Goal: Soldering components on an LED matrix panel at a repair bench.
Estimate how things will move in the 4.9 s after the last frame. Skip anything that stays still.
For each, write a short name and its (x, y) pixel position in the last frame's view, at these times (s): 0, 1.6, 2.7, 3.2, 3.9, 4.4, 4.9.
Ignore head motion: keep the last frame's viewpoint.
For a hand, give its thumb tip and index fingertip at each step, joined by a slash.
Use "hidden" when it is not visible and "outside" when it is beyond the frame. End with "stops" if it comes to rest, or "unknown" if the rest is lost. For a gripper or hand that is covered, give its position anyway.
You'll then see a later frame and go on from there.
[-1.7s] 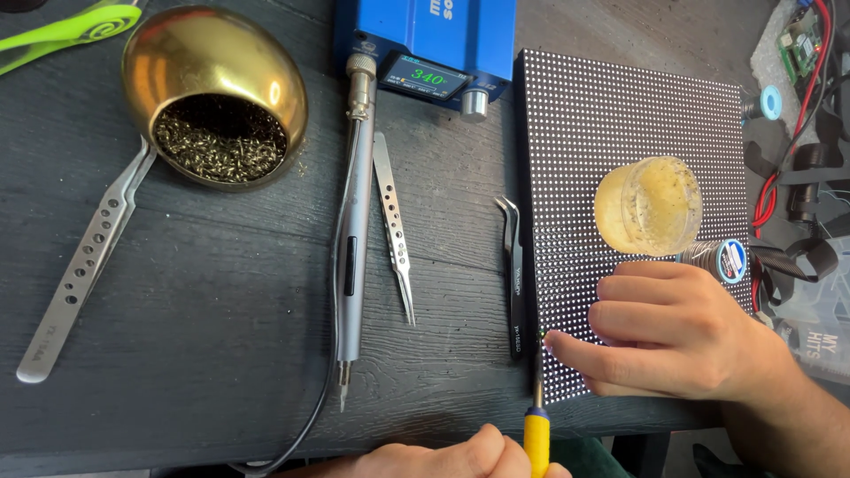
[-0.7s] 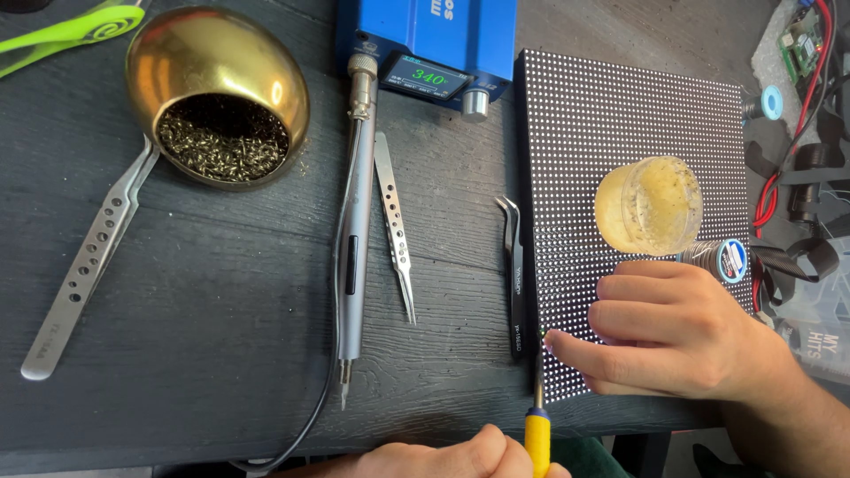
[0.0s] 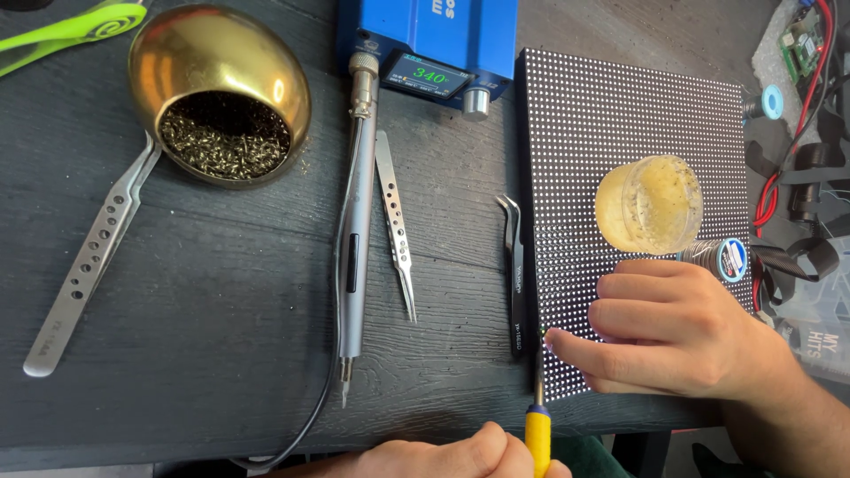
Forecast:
right hand: (579, 369)/(559, 337) (581, 371)/(559, 341) (597, 380)/(596, 363) (594, 389)/(590, 375) (583, 391)/(588, 373) (586, 408)/(589, 371) (587, 415)/(584, 369)

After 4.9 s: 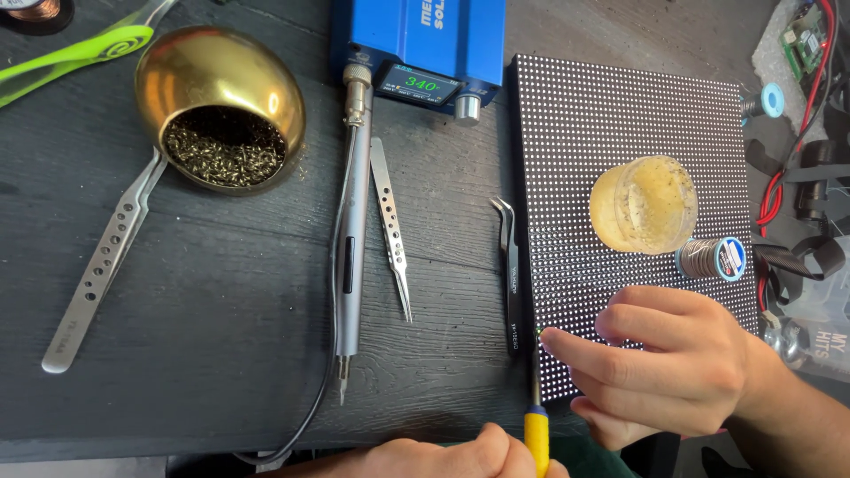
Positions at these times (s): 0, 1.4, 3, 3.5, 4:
yellow and blue soldering iron: (537, 439) (535, 441) (538, 444) (536, 443) (523, 455)
left hand: (537, 470)/(552, 447) (541, 467)/(548, 449) (535, 475)/(551, 454) (530, 473)/(553, 453) (492, 470)/(497, 445)

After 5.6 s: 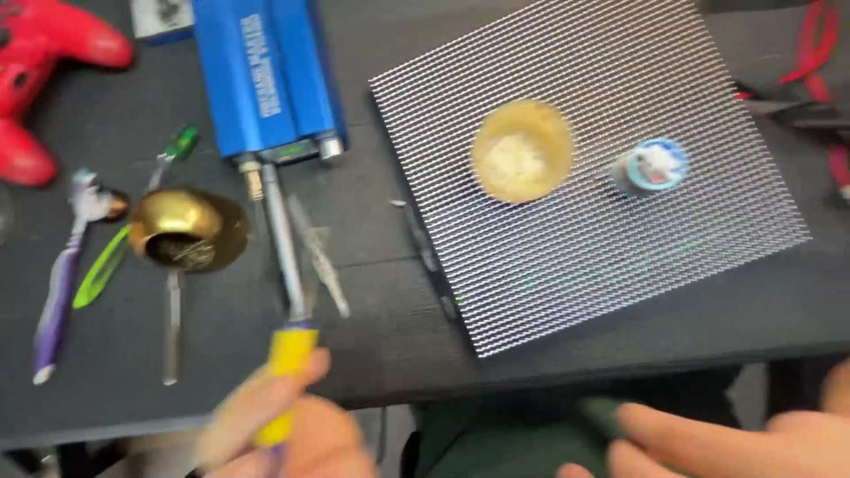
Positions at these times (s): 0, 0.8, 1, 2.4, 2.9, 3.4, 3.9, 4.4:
yellow and blue soldering iron: (286, 372) outside outside outside stops
LED matrix panel: (584, 166) (584, 166) (584, 166) (625, 180) (626, 171) stops
small copper wire spool: (104, 203) (104, 203) (104, 203) (104, 203) (93, 201) (88, 194) (329, 242) (623, 300)
left hand: (223, 383)/(252, 355) outside outside (464, 288)/(498, 133) outside (5, 270)/outside (742, 464)/(705, 441) (682, 399)/(695, 342)

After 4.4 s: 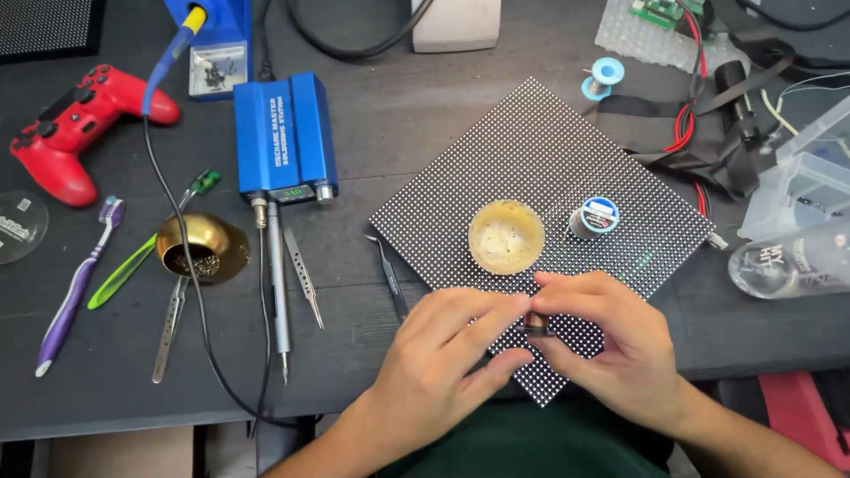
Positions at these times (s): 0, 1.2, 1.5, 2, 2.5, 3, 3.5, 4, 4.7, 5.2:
small copper wire spool: (535, 323) (542, 333) (543, 343) (539, 343) (530, 345) (528, 351) (504, 347) (513, 352) (519, 356) (519, 355)
left hand: (524, 348)/(521, 302) (501, 341)/(500, 337) (504, 342)/(499, 338) (497, 339)/(491, 346) (481, 340)/(481, 353) (438, 347)/(437, 354) (415, 335)/(420, 345) (422, 330)/(425, 341) (440, 329)/(442, 335) (441, 337)/(443, 343)
right hand: (539, 337)/(541, 304) (542, 347)/(536, 319) (537, 352)/(547, 334) (531, 352)/(531, 334) (526, 360)/(527, 347) (520, 353)/(514, 345) (486, 320)/(476, 322) (490, 365)/(497, 318) (517, 365)/(519, 343) (564, 231)/(577, 191)

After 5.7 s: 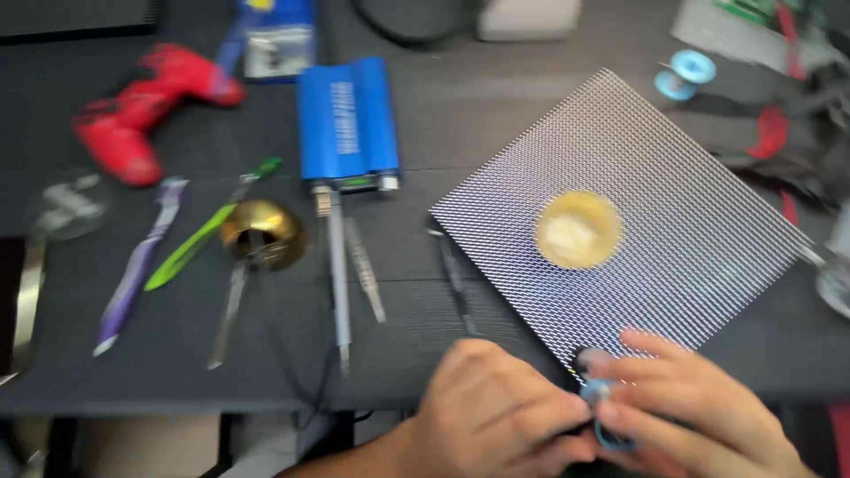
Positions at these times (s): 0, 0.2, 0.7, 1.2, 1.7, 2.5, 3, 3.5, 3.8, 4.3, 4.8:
yellow and blue soldering iron: (246, 20) (246, 20) (246, 20) (246, 20) (246, 3) (502, 334) (501, 317) (528, 326) (532, 326) (536, 328) (540, 352)
blue solder spool with label: (608, 417) (605, 416) (668, 384) (717, 358) (757, 338) (753, 391) (651, 433) (641, 438) (633, 437) (628, 436) (638, 443)
left hand: (586, 450)/(577, 403) (585, 462)/(584, 442) (576, 458)/(600, 450) (517, 446)/(497, 450) (231, 79)/(238, 11) (449, 354)/(447, 327) (459, 333)/(452, 313) (481, 348)/(482, 335) (491, 356)/(487, 338) (493, 350)/(493, 346) (553, 415)/(549, 385)

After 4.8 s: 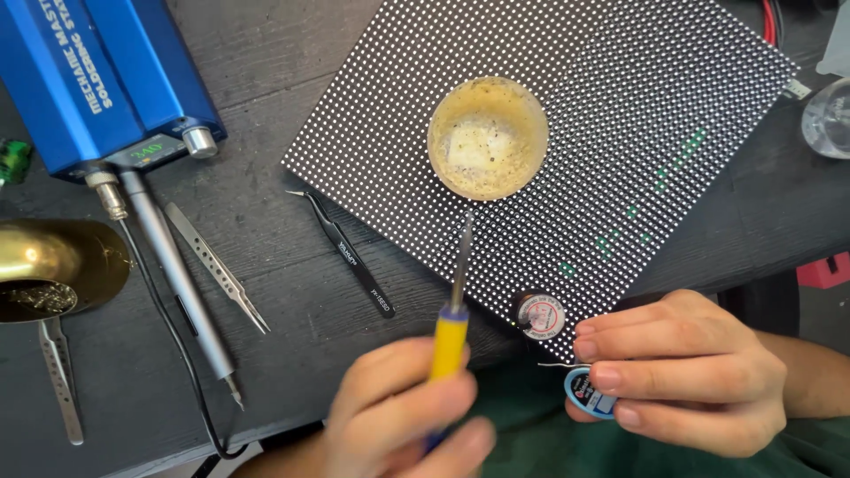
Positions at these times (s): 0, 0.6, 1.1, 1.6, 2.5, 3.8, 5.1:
yellow and blue soldering iron: (446, 361) (459, 371) (417, 423) (426, 405) (435, 409) (439, 408) (425, 410)
blue solder spool with label: (595, 390) (606, 393) (592, 385) (587, 383) (586, 384) (631, 367) (599, 383)
left hand: (480, 432)/(465, 405) (492, 435)/(498, 422) (330, 461)/(326, 440) (372, 440)/(353, 434) (383, 448)/(359, 439) (384, 454)/(361, 437) (376, 456)/(357, 440)
right hand: (575, 393)/(621, 403) (590, 401)/(640, 407) (577, 396)/(612, 396) (572, 395)/(606, 394) (574, 395)/(607, 392) (611, 391)/(662, 371) (583, 421)/(630, 406)

